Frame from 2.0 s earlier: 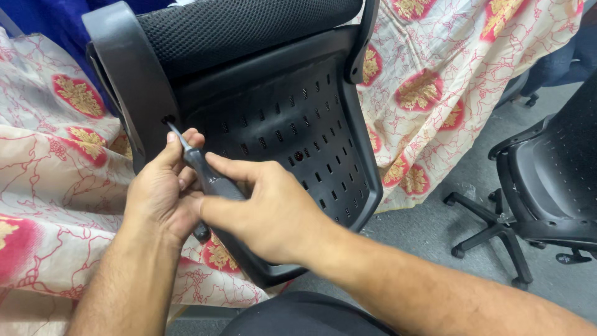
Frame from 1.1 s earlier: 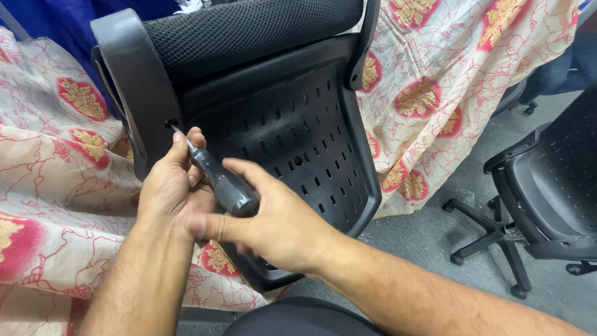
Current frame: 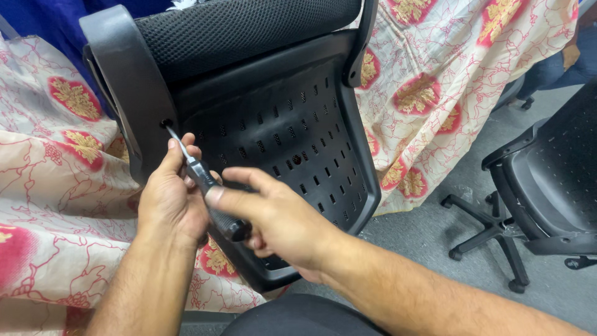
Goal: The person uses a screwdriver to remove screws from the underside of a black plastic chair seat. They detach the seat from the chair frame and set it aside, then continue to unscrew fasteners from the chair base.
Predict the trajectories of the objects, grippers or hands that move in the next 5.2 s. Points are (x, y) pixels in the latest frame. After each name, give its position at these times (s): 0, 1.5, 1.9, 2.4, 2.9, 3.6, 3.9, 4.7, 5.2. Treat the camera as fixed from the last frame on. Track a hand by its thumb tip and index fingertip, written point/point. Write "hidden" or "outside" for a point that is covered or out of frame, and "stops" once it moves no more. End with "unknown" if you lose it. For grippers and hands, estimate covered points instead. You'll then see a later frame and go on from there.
black-handled screwdriver: (207, 185) (220, 172) (233, 166) (234, 166) (215, 182) (217, 188) (202, 188) (216, 185) (226, 189)
left hand: (171, 136)/(191, 136) (176, 128)/(201, 130) (179, 127)/(198, 129) (180, 131)/(207, 136) (179, 138)/(204, 142) (185, 143)/(204, 150) (176, 137)/(204, 139) (182, 134)/(199, 135) (187, 141)/(205, 145)
right hand: (218, 203)/(219, 182) (224, 167)/(212, 152) (258, 124)/(221, 133) (233, 161)/(232, 168) (223, 184)/(216, 196) (219, 188)/(222, 216) (211, 179)/(210, 206) (230, 170)/(224, 207) (218, 204)/(229, 225)

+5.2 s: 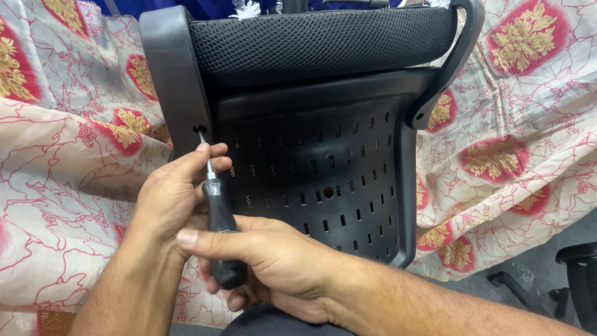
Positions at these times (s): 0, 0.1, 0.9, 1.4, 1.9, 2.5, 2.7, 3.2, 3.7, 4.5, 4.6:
black-handled screwdriver: (218, 207) (194, 207) (202, 207) (206, 213) (216, 220) (226, 236) (249, 236) (351, 223) (374, 215) (430, 213) (430, 213)
black perforated plastic chair panel: (326, 191) (326, 191) (326, 191) (320, 191) (315, 188) (307, 193) (315, 190) (315, 190) (315, 190) (330, 189) (329, 188)
left hand: (201, 143)/(221, 150) (192, 140)/(216, 140) (191, 146)/(214, 151) (198, 145)/(220, 149) (204, 158)/(224, 161) (214, 177)/(232, 180) (232, 184)/(244, 187) (212, 226)/(214, 212) (179, 210)/(170, 197) (248, 260)/(218, 278) (250, 262)/(219, 282)
right hand: (190, 231)/(200, 254) (207, 218)/(189, 243) (182, 227)/(197, 260) (279, 87)/(276, 114) (270, 91)/(271, 109) (278, 205)/(289, 187) (265, 216)/(261, 208) (340, 234)/(340, 215) (373, 227)/(368, 213) (414, 224)/(418, 211) (414, 225)/(418, 211)

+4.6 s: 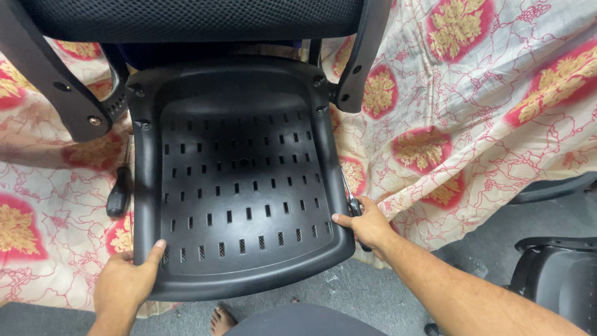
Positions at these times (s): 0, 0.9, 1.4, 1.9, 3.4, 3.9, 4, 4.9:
black-handled screwdriver: (354, 207) (371, 263) (373, 313) (410, 312) (471, 322) (499, 272) (513, 261) (413, 240)
black perforated plastic chair panel: (242, 173) (254, 227) (254, 284) (237, 329) (314, 324) (307, 270) (312, 257) (279, 250)
left hand: (158, 244)/(128, 261) (63, 320)/(105, 289) outside outside (152, 319)/(173, 315) (204, 289)/(233, 288) (208, 285)/(235, 286) outside
right hand: (334, 218)/(346, 204) (350, 267)/(341, 258) (352, 319)/(349, 311) (376, 320)/(398, 322) outside/(436, 335) (468, 306)/(453, 278) (475, 288)/(462, 262) (389, 236)/(387, 242)

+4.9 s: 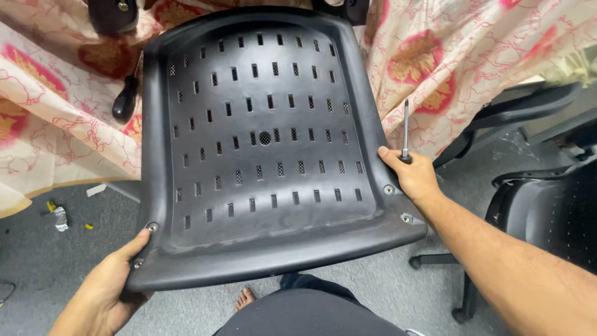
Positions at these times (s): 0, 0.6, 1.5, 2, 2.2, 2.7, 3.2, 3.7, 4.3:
black-handled screwdriver: (406, 155) (366, 94) (354, 69) (305, 51) (285, 70) (282, 104) (286, 108) stops
black perforated plastic chair panel: (265, 140) (233, 80) (229, 45) (206, 36) (198, 31) (207, 33) (215, 33) stops
small metal screw: hidden hidden hidden (71, 69) (77, 57) (119, 100) (127, 107) (135, 107) (133, 106)
left hand: (145, 230)/(158, 242) (103, 154)/(106, 167) (105, 99)/(114, 116) (75, 74)/(82, 59) (81, 52)/(87, 45) (119, 102)/(118, 96) (125, 111)/(125, 104) (129, 111)/(130, 104) (131, 109)/(124, 99)
right hand: (382, 150)/(379, 159) (347, 95)/(347, 102) (333, 70)/(335, 76) (285, 75)/(294, 67) (267, 91)/(275, 75) (264, 119)/(271, 95) (265, 121)/(272, 99) stops

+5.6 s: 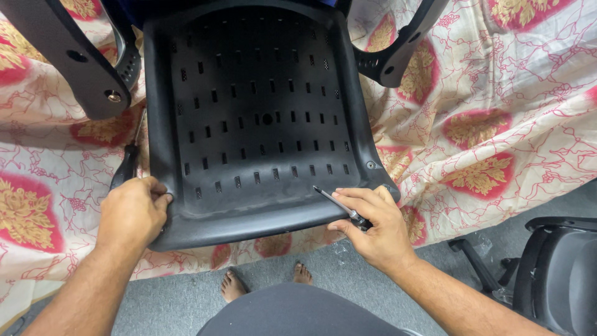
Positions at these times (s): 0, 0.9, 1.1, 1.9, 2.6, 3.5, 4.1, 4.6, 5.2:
black-handled screwdriver: (353, 214) (332, 185) (327, 191) (322, 190) stops
left hand: (169, 197)/(162, 193) (169, 198)/(163, 190) (168, 199)/(162, 185) (164, 199)/(148, 191) (164, 201)/(155, 187) (163, 201)/(160, 192) (161, 205)/(168, 190) stops
right hand: (331, 228)/(336, 197) (333, 236)/(327, 191) (332, 234)/(321, 192) (327, 231)/(317, 193) stops

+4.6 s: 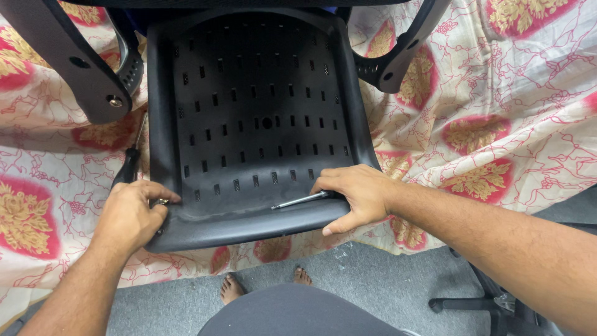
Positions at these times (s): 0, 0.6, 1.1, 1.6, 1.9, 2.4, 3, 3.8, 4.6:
black-handled screwdriver: (323, 194) (324, 195) (322, 195) (324, 196) (323, 195) (323, 195) (337, 197) (378, 224) (346, 211)
black perforated plastic chair panel: (265, 128) (266, 128) (265, 127) (265, 129) (265, 128) (266, 128) (265, 127) (296, 134) (261, 148)
small metal screw: (115, 102) (115, 102) (115, 102) hidden hidden hidden hidden (267, 153) (137, 219)
left hand: (161, 205)/(169, 193) (164, 203)/(171, 189) (161, 203)/(173, 189) (111, 105)/(108, 115) (117, 97)/(102, 101) (115, 100)/(103, 107) (180, 123)/(180, 116) (268, 155)/(269, 153) (127, 221)/(133, 217)
right hand: (328, 234)/(318, 197) (328, 235)/(318, 196) (328, 235)/(319, 197) (329, 237)/(319, 198) (329, 235)/(318, 198) (328, 236)/(319, 198) (327, 234)/(336, 197) (353, 228)/(357, 196) (327, 236)/(329, 206)

